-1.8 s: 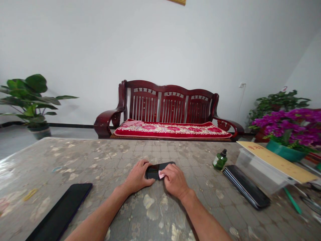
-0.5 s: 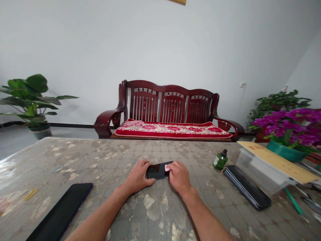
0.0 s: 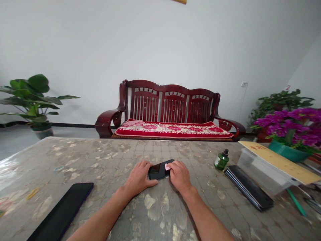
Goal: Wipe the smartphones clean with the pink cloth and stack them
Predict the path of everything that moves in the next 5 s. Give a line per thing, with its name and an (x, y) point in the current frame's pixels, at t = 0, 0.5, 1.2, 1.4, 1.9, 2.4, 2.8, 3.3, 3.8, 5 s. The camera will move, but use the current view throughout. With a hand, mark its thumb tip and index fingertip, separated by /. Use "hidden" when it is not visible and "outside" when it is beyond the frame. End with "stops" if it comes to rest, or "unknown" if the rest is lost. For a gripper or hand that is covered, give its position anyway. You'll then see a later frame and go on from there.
black smartphone with teal edge: (161, 170) (165, 176) stops
small pink cloth: (168, 167) (170, 166) (165, 168) (165, 173) (166, 170) (169, 164) (163, 169) (163, 171) (163, 174) (166, 179)
left hand: (154, 180)/(154, 169) (158, 185)/(154, 181) (159, 194)/(164, 181) (158, 192)/(165, 181) (157, 191)/(165, 181) (158, 190)/(165, 181) (158, 191)/(165, 182) (159, 190)/(166, 183) (159, 190)/(163, 187) (159, 189)/(163, 184)
right hand: (173, 169)/(167, 169) (176, 168)/(169, 167) (171, 170)/(164, 170) (170, 174)/(164, 175) (170, 171)/(164, 172) (174, 166)/(168, 165) (169, 167)/(163, 169) (168, 171)/(162, 172) (168, 175)/(162, 176) (167, 179)/(165, 182)

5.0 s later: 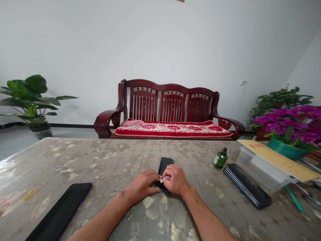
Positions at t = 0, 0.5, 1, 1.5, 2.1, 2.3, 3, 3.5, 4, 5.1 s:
small pink cloth: (165, 179) (165, 177) (165, 175) (166, 172) (163, 170) (165, 167) (164, 168) (161, 173) (162, 168) (166, 165)
left hand: (157, 188)/(162, 183) (157, 188)/(161, 183) (157, 188)/(160, 183) (157, 188)/(160, 182) (158, 187)/(161, 184) (158, 189)/(161, 185) (159, 189)/(162, 181) (160, 190)/(160, 183) (160, 193)/(159, 183) (161, 200)/(161, 189)
right hand: (166, 178)/(163, 181) (168, 176)/(165, 179) (168, 175)/(164, 176) (169, 172)/(165, 174) (169, 171)/(163, 172) (171, 169)/(165, 169) (170, 170)/(163, 170) (166, 172)/(160, 173) (168, 170)/(161, 170) (171, 167)/(165, 167)

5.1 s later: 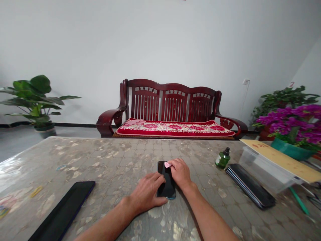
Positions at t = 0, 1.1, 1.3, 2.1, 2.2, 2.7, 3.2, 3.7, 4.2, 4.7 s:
small pink cloth: (168, 164) (166, 166) (167, 164) (164, 171) (163, 169) (163, 169) (165, 168) (165, 168) (165, 169) (164, 171)
right hand: (173, 166)/(166, 166) (172, 166)/(166, 166) (172, 165)/(166, 165) (168, 171)/(162, 173) (169, 170)/(162, 171) (168, 169)/(162, 170) (171, 167)/(164, 168) (172, 167)/(165, 168) (171, 168)/(164, 169) (170, 169)/(164, 171)

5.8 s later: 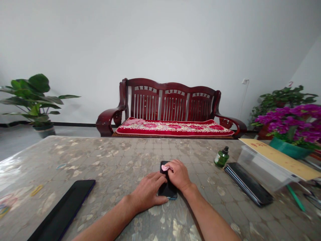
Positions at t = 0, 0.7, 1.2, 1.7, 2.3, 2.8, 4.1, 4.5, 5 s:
black smartphone with teal edge: (168, 179) (167, 177) (164, 177) (160, 178) (159, 170) (161, 164) (246, 177) stops
small pink cloth: (165, 167) (176, 162) (179, 163) stops
left hand: (165, 199)/(166, 187) (162, 187)/(163, 181) (161, 180)/(162, 165) (159, 171)/(160, 169) (162, 173)/(163, 164) (154, 165)/(159, 163) (164, 178)/(166, 176) stops
right hand: (171, 169)/(165, 169) (179, 165)/(172, 160) (172, 170)/(169, 169) (166, 173)/(162, 168) (158, 178)/(163, 157) (160, 178)/(167, 153) (244, 182)/(243, 163) (242, 182)/(242, 163) (240, 183)/(242, 163)

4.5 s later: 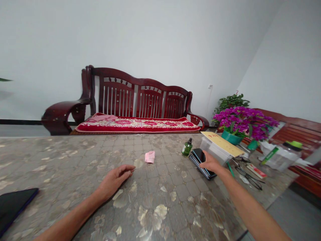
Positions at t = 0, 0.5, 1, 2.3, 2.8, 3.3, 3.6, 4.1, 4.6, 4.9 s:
small pink cloth: (149, 157) (149, 157) (149, 157) (148, 157) (149, 156) (150, 157) (149, 157) (141, 161) stops
black smartphone with purple edge: (12, 208) (12, 208) (12, 208) (12, 208) (16, 237) (96, 205) (127, 188) (140, 178) (148, 177) (150, 177)
right hand: (200, 165)/(201, 151) (199, 166)/(201, 151) (195, 165)/(196, 151) (153, 154)/(150, 155) (154, 152)/(151, 156) (155, 152)/(151, 155) (154, 152)/(150, 151) (145, 157)/(141, 155) (139, 166)/(138, 163) (144, 162)/(139, 163)

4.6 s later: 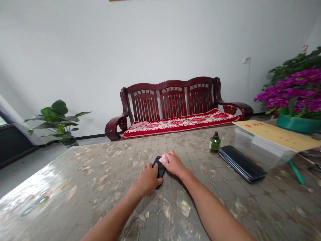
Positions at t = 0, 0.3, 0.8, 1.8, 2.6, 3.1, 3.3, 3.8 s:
small pink cloth: (164, 159) (165, 159) (162, 161) (156, 163) (156, 159) (158, 160) (156, 161) (159, 158)
left hand: (160, 180)/(158, 169) (159, 181)/(158, 169) (160, 186)/(158, 172) (162, 193)/(162, 176) (163, 194)/(163, 181) (165, 190)/(162, 180) (164, 189)/(161, 180) (162, 188)/(161, 181)
right hand: (164, 163)/(163, 159) (168, 159)/(164, 159) (164, 161)/(161, 162) (160, 161)/(158, 164) (160, 160)/(158, 162) (160, 160)/(160, 162) (161, 161)/(160, 164) (163, 159)/(161, 161)

